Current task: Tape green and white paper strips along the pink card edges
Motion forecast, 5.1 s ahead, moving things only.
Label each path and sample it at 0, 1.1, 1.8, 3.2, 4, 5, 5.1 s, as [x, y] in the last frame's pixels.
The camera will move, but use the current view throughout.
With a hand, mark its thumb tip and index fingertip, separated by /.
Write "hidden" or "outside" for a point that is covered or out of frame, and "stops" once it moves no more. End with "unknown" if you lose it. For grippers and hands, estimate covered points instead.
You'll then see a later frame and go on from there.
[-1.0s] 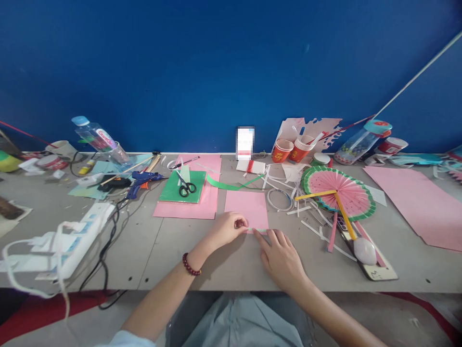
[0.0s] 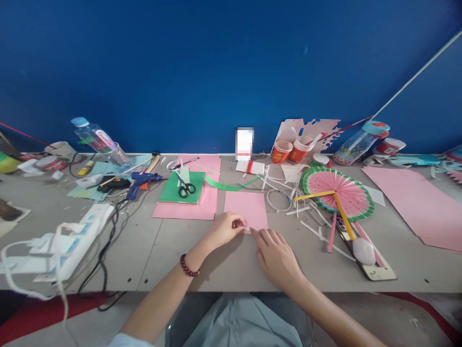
left hand: [246, 228]/[246, 229] [238, 227]/[242, 221] [240, 226]/[241, 224] [228, 228]/[234, 228] [223, 244]/[228, 228] [225, 250]/[237, 238] [224, 250]/[236, 237]
right hand: [261, 247]/[250, 231] [254, 247]/[245, 230] [282, 241]/[273, 224] [250, 246]/[241, 230] [253, 246]/[243, 232] [265, 191]/[257, 188] [262, 191]/[255, 189]

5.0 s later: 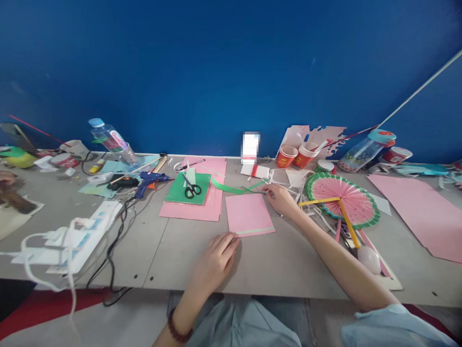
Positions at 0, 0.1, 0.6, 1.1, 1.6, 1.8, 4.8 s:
thin green paper strip: [253, 191] [252, 191] [245, 222] [250, 233] [255, 231] [255, 231] [205, 212]
left hand: [230, 252]/[242, 241] [229, 251]/[241, 239] [230, 242]/[225, 222] [233, 236]/[236, 236] [234, 235]/[237, 237] [233, 236]/[237, 238] [276, 206]/[277, 214]
right hand: [270, 194]/[262, 192] [266, 195]/[260, 193] [260, 217]/[255, 222] [262, 230]/[255, 231] [272, 223]/[266, 223] [272, 223]/[266, 223] unknown

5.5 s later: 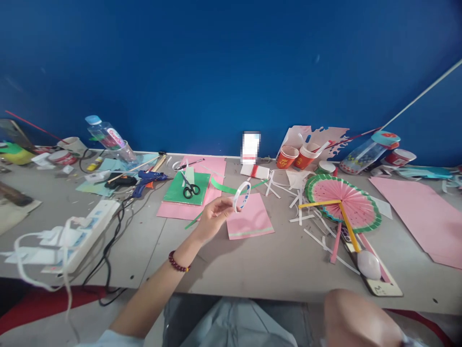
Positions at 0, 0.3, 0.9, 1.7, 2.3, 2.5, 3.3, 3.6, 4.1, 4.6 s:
white tape roll: [242, 197] [242, 202] [257, 217] [254, 218] [265, 206] [265, 207] [267, 204] [270, 216] [274, 226] [278, 226]
left hand: [234, 208]/[234, 207] [237, 214]/[235, 214] [241, 221]/[241, 218] [236, 213]/[233, 216] [231, 209]/[229, 213] [231, 209]/[229, 212] [233, 214]/[231, 217] [229, 220]/[227, 224] [227, 234]/[227, 239] [227, 236]/[228, 241]

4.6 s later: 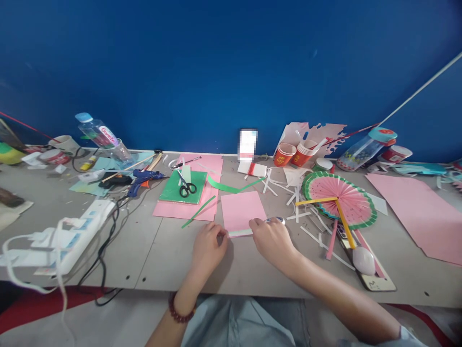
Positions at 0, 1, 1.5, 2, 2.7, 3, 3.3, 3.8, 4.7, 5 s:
white tape roll: [275, 224] [272, 222] [271, 222] [271, 223] [282, 238] [285, 245] [284, 245] [284, 245] [296, 251] [300, 253]
left hand: [224, 234]/[225, 239] [224, 236]/[224, 240] [224, 236]/[224, 240] [222, 233]/[222, 237] [235, 248]/[236, 254] [239, 252]/[241, 258] [237, 249]/[239, 253] [235, 255]/[242, 242] [237, 259]/[241, 240] [239, 261]/[242, 241]
right hand: [260, 231]/[255, 231] [258, 232]/[252, 230] [258, 232]/[251, 230] [259, 228]/[258, 226] [274, 245]/[273, 249] [275, 252]/[275, 252] [257, 249]/[257, 248] [266, 238]/[264, 242] [263, 239]/[263, 244] [248, 238]/[253, 240]

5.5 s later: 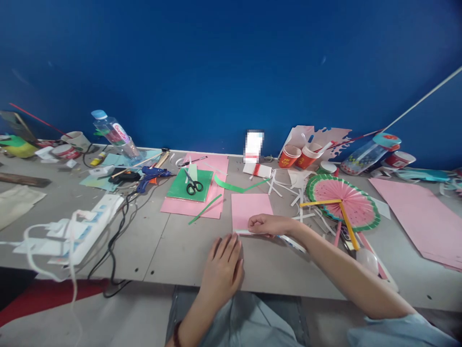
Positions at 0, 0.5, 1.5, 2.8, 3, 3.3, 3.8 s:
white tape roll: [292, 243] [287, 244] [284, 244] [280, 245] [281, 245] [281, 245] [284, 243]
right hand: [248, 233]/[252, 233] [249, 232]/[250, 233] [248, 232]/[249, 233] [247, 232]/[250, 233] [247, 232]/[251, 233] [248, 232]/[255, 234] [258, 233]/[257, 233]

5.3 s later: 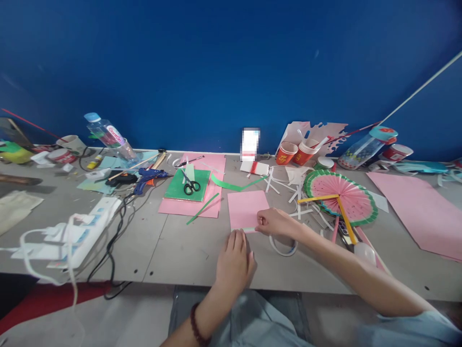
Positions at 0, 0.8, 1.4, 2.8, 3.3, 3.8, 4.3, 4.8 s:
white tape roll: [284, 242] [288, 245] [288, 246] [292, 247] [290, 242] [296, 230] [298, 230] [297, 226]
left hand: [247, 251]/[246, 231] [250, 252]/[251, 230] [252, 252]/[253, 229] [268, 254]/[266, 232] [273, 253]/[273, 230] [273, 253]/[274, 233] [274, 258]/[274, 235] [274, 258]/[276, 235]
right hand: [260, 228]/[261, 227] [271, 228]/[270, 231] [270, 228]/[269, 230] [280, 227]/[279, 229] [278, 240]/[288, 247] [291, 240]/[289, 241] [283, 233]/[288, 240] [279, 231]/[286, 235]

